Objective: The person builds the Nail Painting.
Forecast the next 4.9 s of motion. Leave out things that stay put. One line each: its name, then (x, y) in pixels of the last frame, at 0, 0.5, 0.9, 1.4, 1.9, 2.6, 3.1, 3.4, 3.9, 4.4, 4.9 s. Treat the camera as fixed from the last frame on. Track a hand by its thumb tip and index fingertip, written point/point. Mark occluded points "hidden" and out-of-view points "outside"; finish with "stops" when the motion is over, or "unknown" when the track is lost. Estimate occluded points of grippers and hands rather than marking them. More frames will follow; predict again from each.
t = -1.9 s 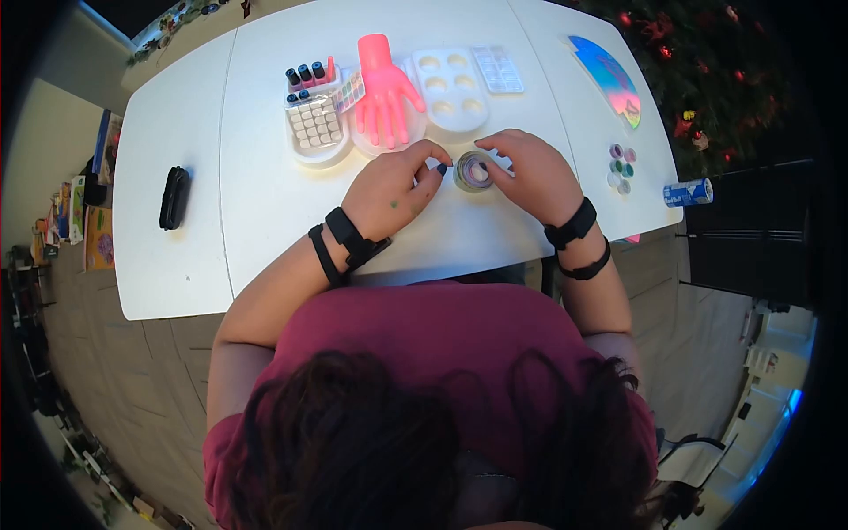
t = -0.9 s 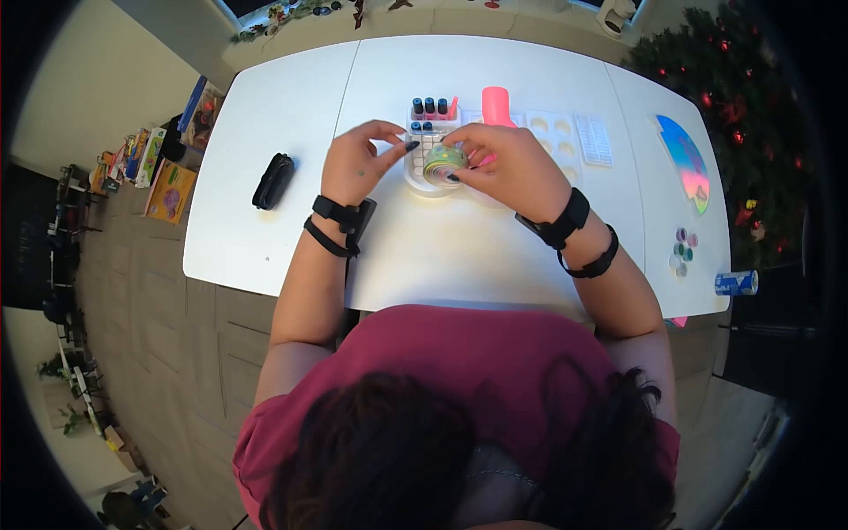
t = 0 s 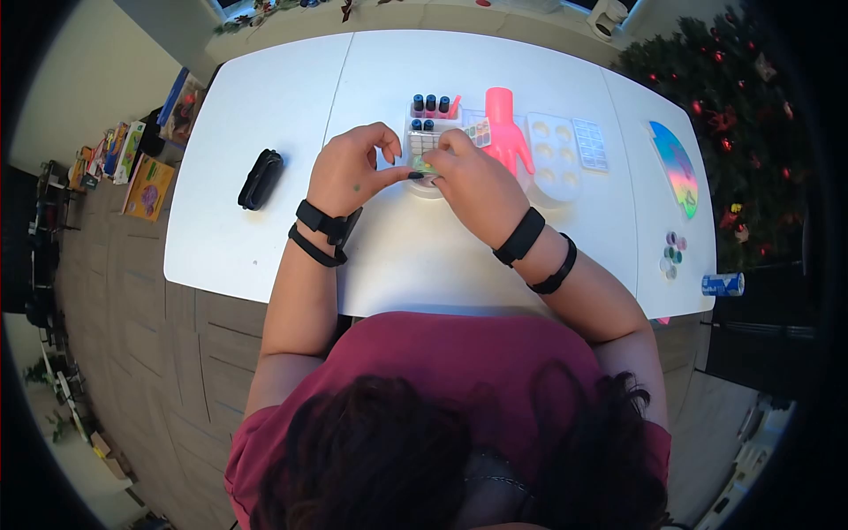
purple glitter pot: (672, 237) (672, 237) (672, 237) (670, 237) (662, 216) (540, 126) stops
pink glitter pot: (681, 242) (681, 242) (681, 242) (678, 244) (673, 221) (637, 183) (598, 150) (569, 128) (568, 129) (568, 130) (577, 134)
left hand: (403, 171)/(391, 153) (415, 178)/(403, 172) (396, 163)/(390, 164) (381, 118)/(383, 148) (386, 119)/(391, 149) (391, 122)/(398, 150) (399, 123)/(402, 152) stops
right hand: (447, 173)/(438, 167) (442, 174)/(439, 167) (636, 183)/(647, 165) (671, 237)/(677, 229) (666, 228)/(664, 212) (552, 126)/(539, 114) (563, 132)/(555, 110) (569, 131)/(563, 121) (567, 128)/(554, 106) (568, 131)/(559, 105) (679, 253)/(676, 232)

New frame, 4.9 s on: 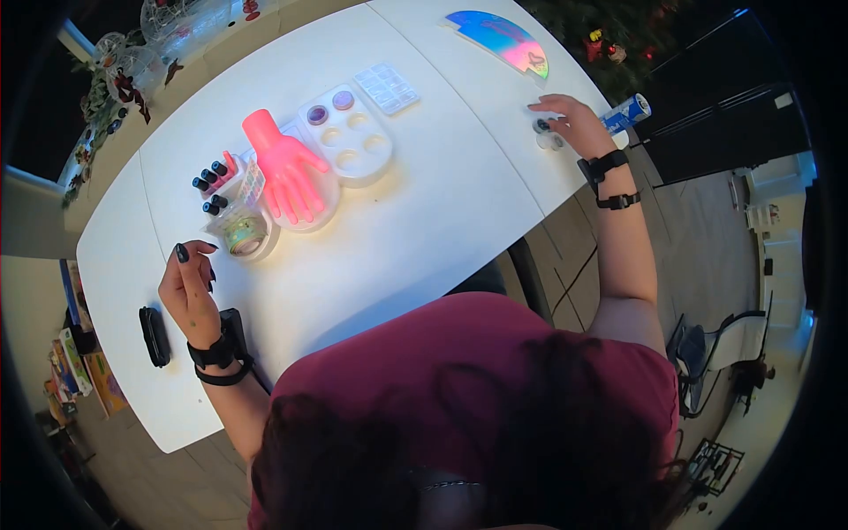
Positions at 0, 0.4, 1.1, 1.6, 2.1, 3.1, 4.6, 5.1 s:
green glitter pot: (542, 126) (540, 121) (322, 134) (315, 140) (319, 136) (324, 135) stops
teal glitter pot: hidden (551, 119) hidden hidden hidden hidden (350, 127) (353, 122)
right hand: (551, 121)/(533, 103) (552, 124)/(536, 109) (343, 115)/(323, 117) (339, 130)/(321, 127) (337, 112)/(321, 116) (344, 120)/(324, 124) (329, 138)/(328, 131) (331, 140)/(333, 133)

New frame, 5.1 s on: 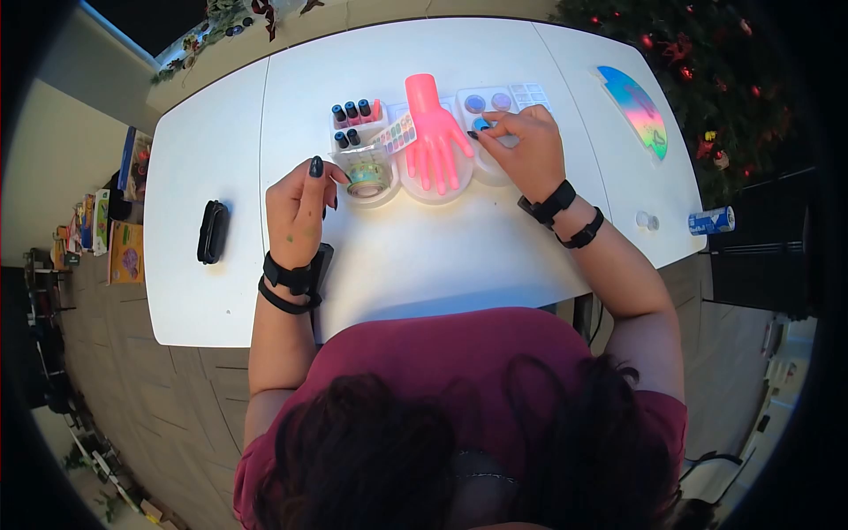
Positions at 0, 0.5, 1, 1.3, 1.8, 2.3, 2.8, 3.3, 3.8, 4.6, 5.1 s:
white glitter pot: (641, 219) (641, 219) (643, 221) (625, 196) (492, 148) stops
silver glitter pot: (652, 223) (652, 223) (654, 224) (635, 196) (602, 181) (562, 165) (516, 150) stops
holographic semicircular sign: (633, 109) (633, 109) (633, 109) (633, 109) (633, 109) (633, 109) (633, 109) (633, 109) (631, 100) (600, 102) (438, 45)
clear case of nail tips: (529, 97) (529, 97) (529, 97) (529, 97) (529, 97) (529, 97) (529, 97) (530, 106) (541, 126) stops
left hand: (317, 156)/(342, 179) (312, 163)/(335, 180) (308, 161)/(339, 178) (309, 161)/(339, 179) (312, 161)/(340, 179) (316, 162)/(341, 182) (318, 162)/(342, 182) (310, 157)/(313, 143) (300, 148)/(307, 127) (277, 120)/(296, 112) (307, 76)/(309, 55)
right hand: (485, 134)/(490, 129) (568, 152)/(565, 131) (650, 232)/(646, 213) (633, 205)/(627, 184) (504, 151)/(492, 133) (502, 157)/(494, 139) (526, 154)/(518, 141) (551, 127)/(538, 104) (627, 114)/(639, 90) (630, 120)/(644, 121) (507, 46)/(499, 28)

